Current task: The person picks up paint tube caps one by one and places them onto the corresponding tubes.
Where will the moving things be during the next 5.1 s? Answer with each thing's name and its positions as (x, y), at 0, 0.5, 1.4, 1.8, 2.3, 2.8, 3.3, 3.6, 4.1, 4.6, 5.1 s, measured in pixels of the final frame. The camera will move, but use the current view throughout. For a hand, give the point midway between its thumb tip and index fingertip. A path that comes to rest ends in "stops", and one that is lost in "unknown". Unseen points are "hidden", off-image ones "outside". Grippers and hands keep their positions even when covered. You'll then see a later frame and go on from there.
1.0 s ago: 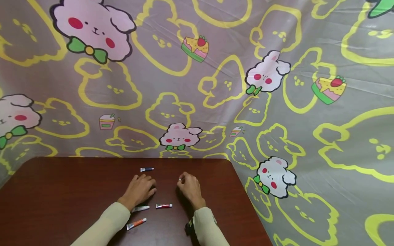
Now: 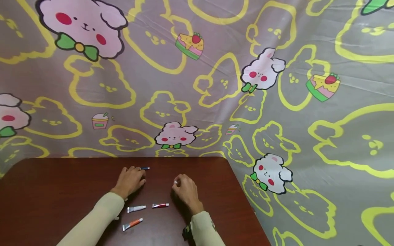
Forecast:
blue paint tube: (145, 168) (145, 168) (145, 168) (145, 168) (145, 168) (146, 166) (147, 170) (146, 173) (148, 180) (150, 185) (151, 186)
small white tube cap: (175, 182) (175, 183) (173, 184) (172, 185) (172, 187) (171, 186) (168, 185) (166, 185) (163, 186) (159, 186) (158, 186)
left hand: (144, 180) (143, 175) (141, 170) (141, 170) (140, 167) (142, 167) (143, 171) (142, 174) (144, 180) (146, 184) (147, 186)
right hand: (174, 185) (174, 185) (172, 185) (172, 186) (171, 188) (169, 187) (167, 187) (165, 186) (161, 187) (158, 187) (156, 187)

